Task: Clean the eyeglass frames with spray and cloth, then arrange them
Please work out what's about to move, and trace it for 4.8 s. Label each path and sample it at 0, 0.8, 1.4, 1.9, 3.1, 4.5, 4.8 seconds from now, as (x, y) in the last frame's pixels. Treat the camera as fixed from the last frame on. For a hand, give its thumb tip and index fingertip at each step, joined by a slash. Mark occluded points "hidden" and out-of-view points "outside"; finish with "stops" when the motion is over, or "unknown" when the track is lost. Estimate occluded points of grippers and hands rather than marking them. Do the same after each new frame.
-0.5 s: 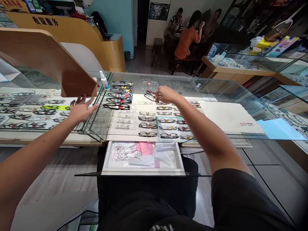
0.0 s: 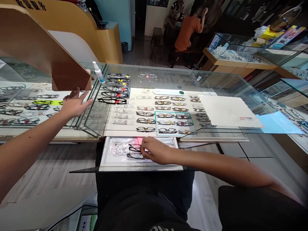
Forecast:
bunch of thin dark-rimmed eyeglasses: (136, 151) (142, 100) (144, 102) stops
clear-framed eyeglasses: (147, 76) (147, 76) (147, 76) (147, 76) (143, 75) (134, 155) (144, 117)
left hand: (92, 98)/(87, 91) (92, 97)/(86, 92) (92, 97)/(86, 92) (92, 97)/(87, 92) (92, 97)/(86, 91) (83, 99)/(83, 100) (83, 98)/(83, 98)
right hand: (143, 153)/(142, 154) (145, 100)/(144, 101) (146, 103)/(146, 104) (146, 103)/(145, 102) (147, 81)/(146, 83) (142, 168)/(141, 160) (143, 126)/(143, 118)

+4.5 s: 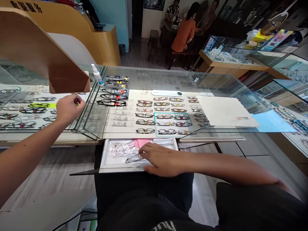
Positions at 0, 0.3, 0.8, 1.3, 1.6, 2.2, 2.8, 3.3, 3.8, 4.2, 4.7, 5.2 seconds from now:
clear-framed eyeglasses: (135, 158) (143, 119) (143, 99) (143, 98) (143, 98) (146, 98) stops
bunch of black eyeglasses with red tags: (112, 100) (112, 100) (112, 100) (112, 100) (112, 100) (112, 100) (112, 100) (115, 100) (116, 101) (134, 152) (129, 142) (125, 127)
left hand: (82, 101)/(82, 102) (82, 100)/(82, 101) (82, 100)/(81, 104) (83, 100)/(82, 104) (83, 100)/(82, 103) (81, 100)/(79, 101) (86, 101)/(83, 103) (114, 103)/(112, 102) (115, 103)/(110, 101) (128, 157)/(123, 155) (126, 147)/(123, 146) (123, 130)/(121, 131)
right hand: (143, 170)/(142, 162) (142, 128)/(143, 119) (141, 101)/(143, 98) (142, 99)/(143, 99) (141, 99)/(143, 100) (120, 159)/(122, 159) (168, 93)/(170, 91) (168, 93)/(170, 91) stops

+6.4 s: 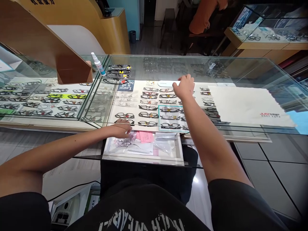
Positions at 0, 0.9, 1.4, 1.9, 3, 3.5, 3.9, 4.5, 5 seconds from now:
bunch of gray eyeglasses with tags: (116, 80) (116, 80) (116, 79) (117, 81) (141, 155) (140, 131) (129, 105) (127, 104) (126, 104)
left hand: (128, 136)/(126, 136) (115, 81)/(115, 80) (117, 81)/(114, 81) (118, 84)/(115, 82) (135, 157)/(135, 155) (135, 131)/(136, 131) (129, 110)/(130, 110) (126, 108)/(127, 108) (127, 108)/(126, 108)

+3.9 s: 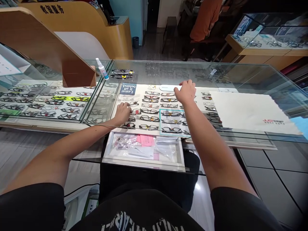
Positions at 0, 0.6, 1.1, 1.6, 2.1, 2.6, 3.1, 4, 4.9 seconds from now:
left hand: (130, 113)/(131, 113) (128, 111)/(128, 111) (128, 111)/(127, 111) (131, 109)/(130, 104) (132, 109)/(130, 104) (127, 128)/(128, 119) (125, 125)/(125, 122) (125, 118)/(126, 118) (125, 113)/(124, 113)

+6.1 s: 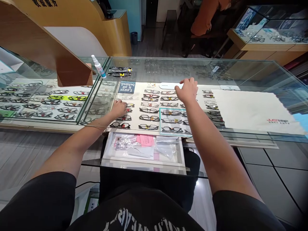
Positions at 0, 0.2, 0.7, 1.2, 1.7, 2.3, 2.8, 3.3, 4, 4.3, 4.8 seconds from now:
bunch of black eyeglasses with yellow tags: (120, 72) (120, 72) (120, 72) (120, 72) (120, 72) (120, 72) (120, 72) (122, 71) (148, 125) (150, 165) (140, 118)
left hand: (125, 110)/(127, 108) (123, 110)/(125, 109) (121, 111)/(122, 112) (121, 112)/(125, 108) (123, 111)/(125, 110) (128, 133)/(128, 134) (123, 74)/(122, 78) (123, 74)/(116, 70) (133, 125)/(129, 122) (144, 163)/(141, 160) (140, 119)/(140, 120)

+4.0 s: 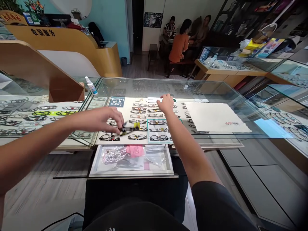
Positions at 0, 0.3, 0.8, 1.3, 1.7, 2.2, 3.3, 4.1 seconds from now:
bunch of black eyeglasses with yellow tags: (130, 127) (135, 164) (129, 128) (118, 106) (116, 109) (116, 111) (119, 110) (114, 113)
left hand: (121, 132)/(118, 130) (132, 169)/(130, 166) (129, 130)/(130, 131) (116, 108)/(119, 109) (114, 112)/(115, 114) (114, 110)/(115, 108) (116, 110)/(118, 109) (142, 167)/(138, 167)

